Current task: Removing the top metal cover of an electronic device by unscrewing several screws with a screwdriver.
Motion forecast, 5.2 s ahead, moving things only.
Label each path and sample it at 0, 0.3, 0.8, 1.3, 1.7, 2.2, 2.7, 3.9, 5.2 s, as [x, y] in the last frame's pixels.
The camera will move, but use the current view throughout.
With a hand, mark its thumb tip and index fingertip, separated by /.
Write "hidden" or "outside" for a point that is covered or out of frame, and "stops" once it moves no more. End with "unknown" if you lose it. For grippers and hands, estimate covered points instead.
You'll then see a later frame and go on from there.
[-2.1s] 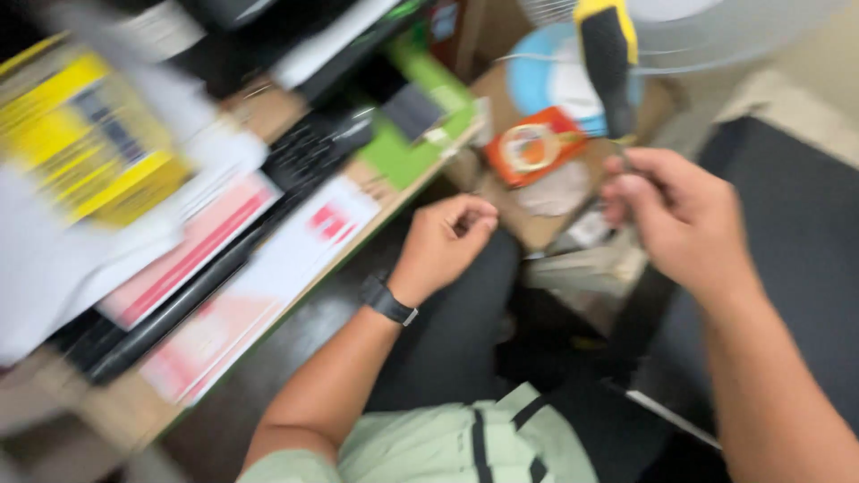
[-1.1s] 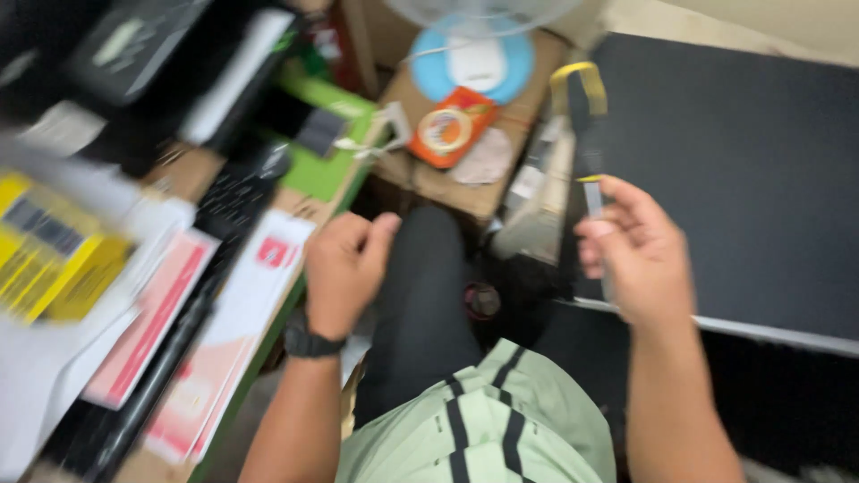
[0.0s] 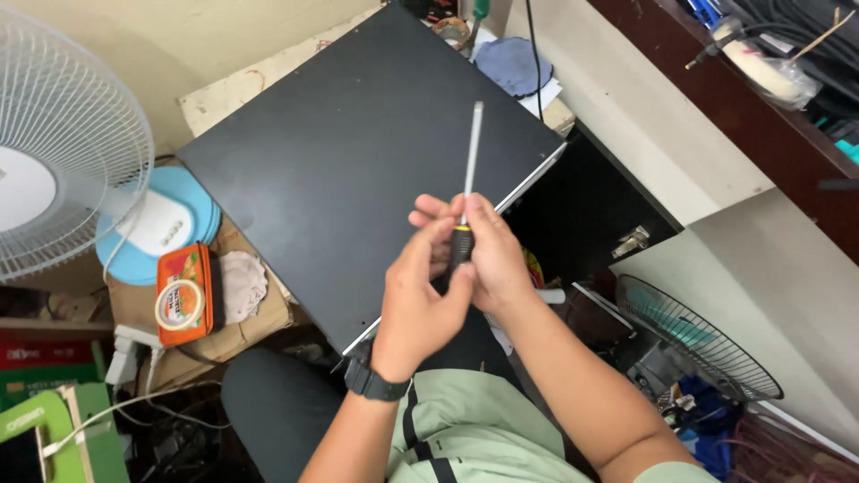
yellow and black screwdriver: [463, 231] [493, 216] [572, 134] [579, 137] [583, 150] [503, 221] [468, 284] [555, 268] [559, 250]
flat black metal electronic device: [369, 168] [369, 168] [359, 174] [379, 176] [363, 163] [309, 170] [292, 187] [328, 182] [328, 182]
left hand: [470, 265]/[454, 219] [498, 288]/[495, 254] [310, 361]/[316, 359] [317, 354]/[333, 362] [201, 352]/[257, 352] [101, 304]/[134, 309] [56, 318]/[108, 320] [500, 253]/[521, 251] [504, 247]/[526, 243]
right hand: [473, 197]/[450, 213] [504, 181]/[492, 197] [567, 136]/[559, 126] [572, 127]/[569, 140] [574, 149]/[575, 170] [491, 235]/[490, 245] [456, 290]/[459, 296] [586, 289]/[572, 254] [604, 235]/[611, 223]

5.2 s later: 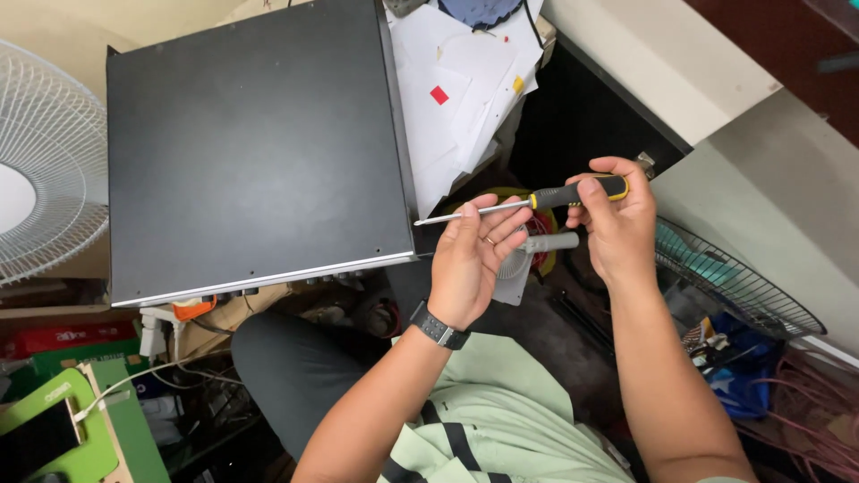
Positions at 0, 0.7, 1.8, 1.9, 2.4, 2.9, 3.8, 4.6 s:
left hand: [469, 205]/[495, 198] [465, 202]/[493, 194] [462, 203]/[487, 198] [463, 206]/[489, 199] [475, 219]/[467, 217] [465, 214]/[454, 222] [442, 227]/[438, 214] [417, 222]/[418, 233]
right hand: [586, 179]/[597, 162] [584, 177]/[594, 163] [590, 173]/[571, 160] [583, 165]/[569, 170] [600, 176]/[597, 146] [484, 206]/[481, 200] [482, 202]/[496, 184] [486, 196]/[496, 186]

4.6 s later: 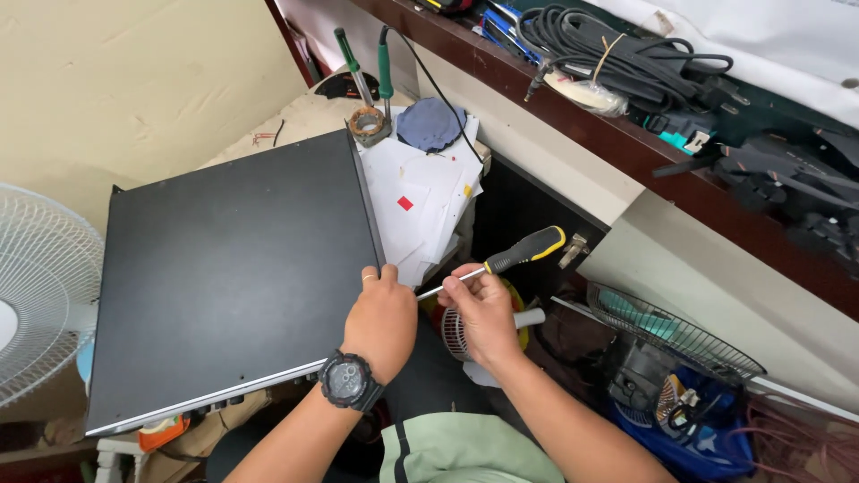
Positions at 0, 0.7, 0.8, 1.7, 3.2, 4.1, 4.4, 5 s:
yellow and black screwdriver: [486, 268] [489, 270] [489, 272] [369, 274] [325, 308] [459, 180] [446, 188] [448, 190]
left hand: [391, 309]/[392, 320] [389, 307]/[392, 317] [390, 305]/[392, 314] [216, 453]/[227, 434] [255, 422]/[261, 401] [366, 187]/[380, 178] [351, 202]/[374, 205] [353, 200]/[373, 209]
right hand: [449, 280]/[456, 271] [453, 281]/[464, 270] [453, 283]/[466, 268] [341, 306]/[348, 286] [295, 355]/[300, 324] [489, 169]/[528, 155] [473, 175]/[510, 158] [475, 176]/[512, 157]

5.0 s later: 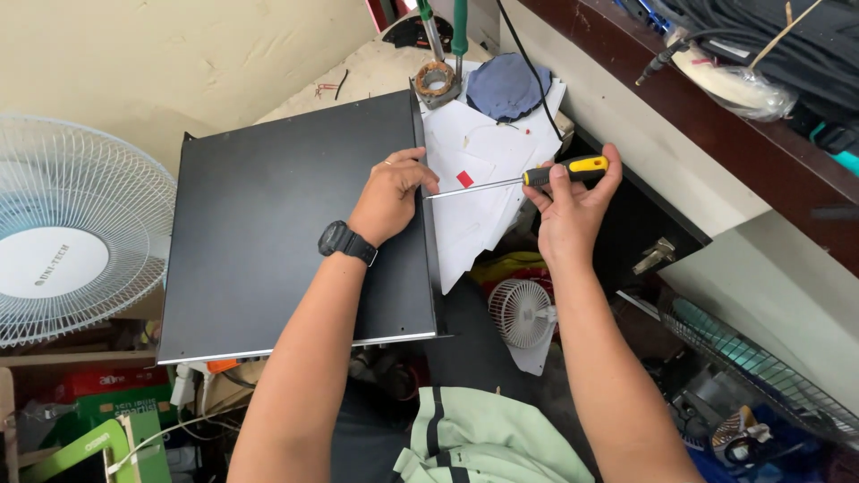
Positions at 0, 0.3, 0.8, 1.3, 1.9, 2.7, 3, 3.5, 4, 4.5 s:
yellow and black screwdriver: [525, 178] [528, 178] [525, 180] [528, 181] [526, 170] [531, 178] [532, 173] [534, 176] [534, 166] [532, 163]
left hand: [417, 179]/[437, 192] [416, 177]/[436, 190] [419, 176]/[437, 191] [419, 176]/[437, 192] [447, 192]/[447, 198] [484, 193]/[490, 183] [476, 191]/[478, 184] [461, 192]/[461, 184] [438, 196]/[437, 189] [433, 195]/[438, 192]
right hand: [560, 167]/[611, 148] [563, 168]/[612, 150] [561, 172]/[607, 149] [562, 168]/[606, 154] [606, 142]/[592, 125] [547, 164]/[541, 162] [509, 168]/[517, 163] [510, 165]/[521, 160] [508, 165]/[526, 156] [509, 165]/[532, 151]

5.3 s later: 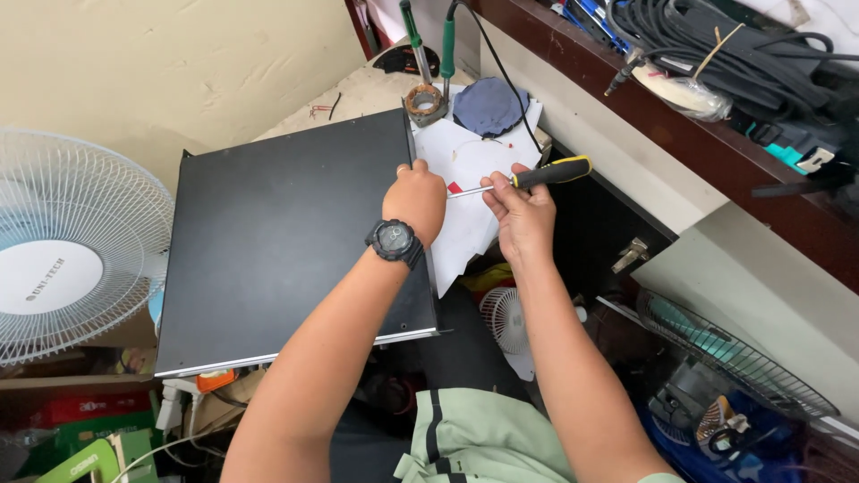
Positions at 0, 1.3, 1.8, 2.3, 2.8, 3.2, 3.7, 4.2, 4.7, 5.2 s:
yellow and black screwdriver: [514, 181] [273, 292] [282, 282] [339, 252] [467, 197] [499, 143] [492, 119] [483, 112] stops
left hand: [422, 203]/[425, 199] outside outside [278, 346]/[292, 339] [399, 238]/[401, 239] [384, 138]/[389, 120] [381, 130]/[398, 108] [402, 140]/[402, 120] stops
right hand: [496, 177]/[516, 167] [261, 300]/[256, 281] [271, 292]/[268, 270] [339, 246]/[329, 235] [487, 179]/[537, 149] [521, 134]/[569, 147] [514, 110]/[565, 110] [507, 105]/[560, 97] [506, 97]/[558, 87] [506, 91]/[554, 89]

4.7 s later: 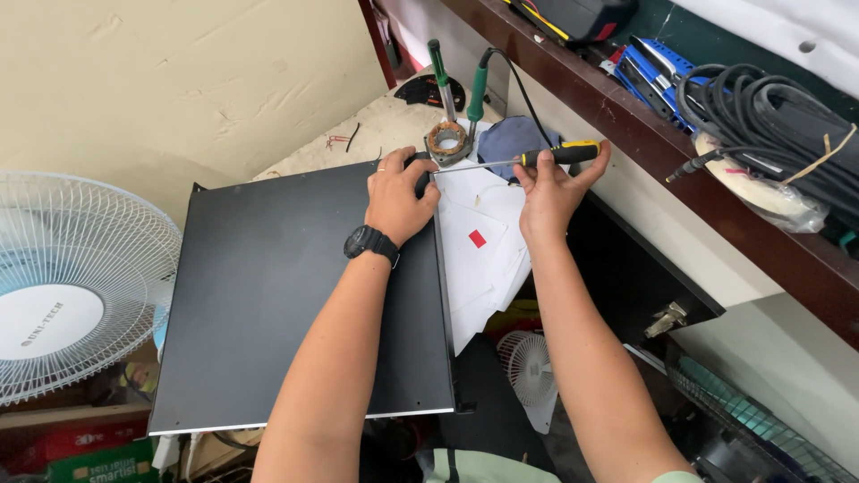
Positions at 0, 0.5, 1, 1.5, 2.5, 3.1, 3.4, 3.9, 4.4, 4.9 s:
left hand: [431, 187]/[434, 172] [431, 187]/[433, 172] [431, 187]/[433, 172] [431, 188]/[432, 172] [479, 161]/[481, 170] [479, 160]/[486, 154] [476, 168]/[481, 167] [479, 159]/[479, 150] [445, 163]/[439, 162] [437, 164]/[437, 166]
right hand: [549, 150]/[608, 142] [550, 144]/[602, 143] [570, 134]/[595, 133] [578, 149]/[591, 130] [598, 151]/[608, 143] [600, 130]/[584, 130] [578, 149]/[587, 124] [525, 146]/[531, 154] [499, 150]/[519, 142] [505, 141]/[524, 136]

